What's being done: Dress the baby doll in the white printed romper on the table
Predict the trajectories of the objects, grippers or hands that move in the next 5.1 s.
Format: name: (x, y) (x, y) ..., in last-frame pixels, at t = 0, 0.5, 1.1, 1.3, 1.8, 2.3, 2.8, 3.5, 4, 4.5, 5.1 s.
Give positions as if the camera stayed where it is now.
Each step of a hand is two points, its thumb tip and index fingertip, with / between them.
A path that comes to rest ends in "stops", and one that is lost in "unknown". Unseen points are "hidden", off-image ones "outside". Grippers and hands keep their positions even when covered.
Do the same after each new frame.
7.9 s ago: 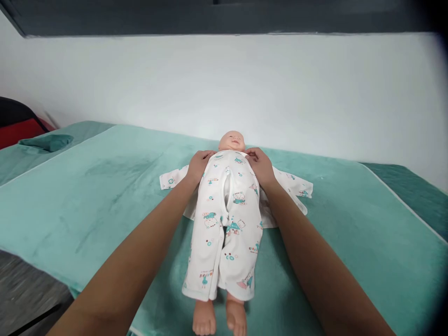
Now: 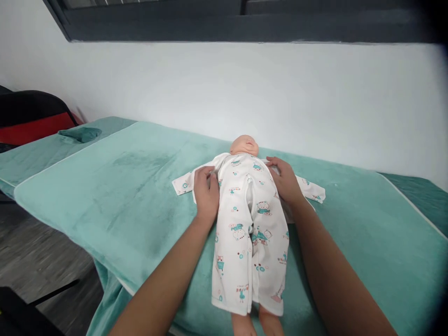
left hand: (217, 174)/(218, 169) (230, 165)/(230, 164) (236, 159)/(231, 162) (232, 156)/(228, 159) (225, 230)/(229, 220) (227, 305)/(243, 299) outside/(243, 330) (267, 332)/(281, 302) (256, 308)/(274, 297) outside outside/(262, 323)
right hand: (268, 168)/(266, 168) (268, 163)/(270, 167) (263, 160)/(265, 166) (264, 159)/(269, 164) (273, 163)/(271, 158) (279, 191)/(273, 178) (278, 191)/(273, 178) (292, 223)/(291, 221) (278, 301)/(275, 290) outside outside/(283, 331)

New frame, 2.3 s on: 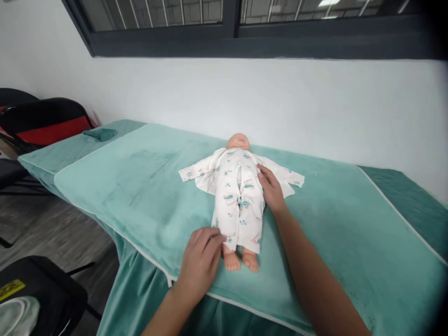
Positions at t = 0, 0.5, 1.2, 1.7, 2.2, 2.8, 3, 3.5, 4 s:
left hand: (217, 246)/(228, 241) (217, 260)/(225, 255) (244, 263)/(254, 244) (236, 247)/(249, 241) (243, 270)/(257, 265) (230, 272)/(239, 255) (228, 272)/(241, 265) (217, 166)/(220, 162) (229, 152)/(224, 156)
right hand: (259, 174)/(257, 166) (259, 175)/(257, 166) (267, 196)/(267, 195) (255, 251)/(253, 244) (271, 274)/(265, 274) (257, 275)/(254, 261) (257, 273)/(255, 273) (255, 155)/(254, 154) (248, 152)/(250, 159)

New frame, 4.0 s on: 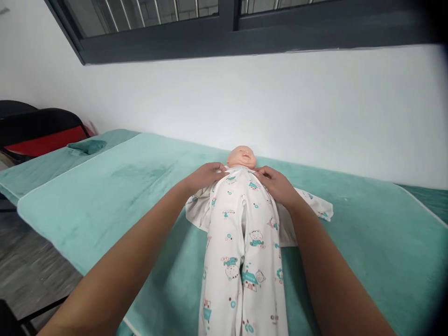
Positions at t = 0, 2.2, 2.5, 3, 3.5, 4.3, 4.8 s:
white printed baby pants: (243, 252) (243, 229) (247, 229) (247, 231) (245, 242) stops
baby doll: (243, 227) (242, 213) (245, 213) (247, 216) (244, 224) stops
left hand: (230, 174)/(225, 177) (229, 230)/(229, 208) (229, 230)/(231, 211) (217, 225)/(218, 231) (210, 232)/(213, 242) (191, 233)/(201, 236) (186, 218)/(187, 212)

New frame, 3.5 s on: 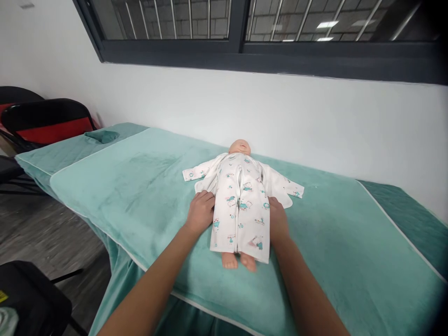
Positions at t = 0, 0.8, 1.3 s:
left hand: (214, 202)/(216, 209) (201, 200)/(209, 202) (195, 193)/(196, 189)
right hand: (257, 207)/(257, 214) (287, 204)/(290, 200) (274, 181)/(277, 182)

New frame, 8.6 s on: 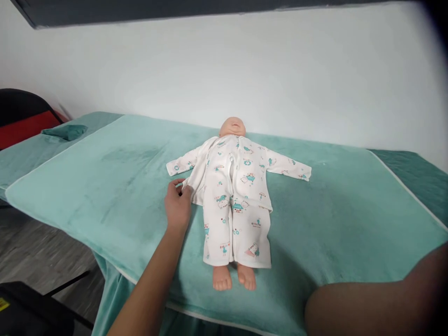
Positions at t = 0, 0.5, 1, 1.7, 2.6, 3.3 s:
left hand: (190, 188)/(186, 181) (191, 187)/(186, 181) (188, 176)/(183, 170) (225, 185)/(233, 185) (229, 135)/(230, 140) (231, 129)/(231, 132)

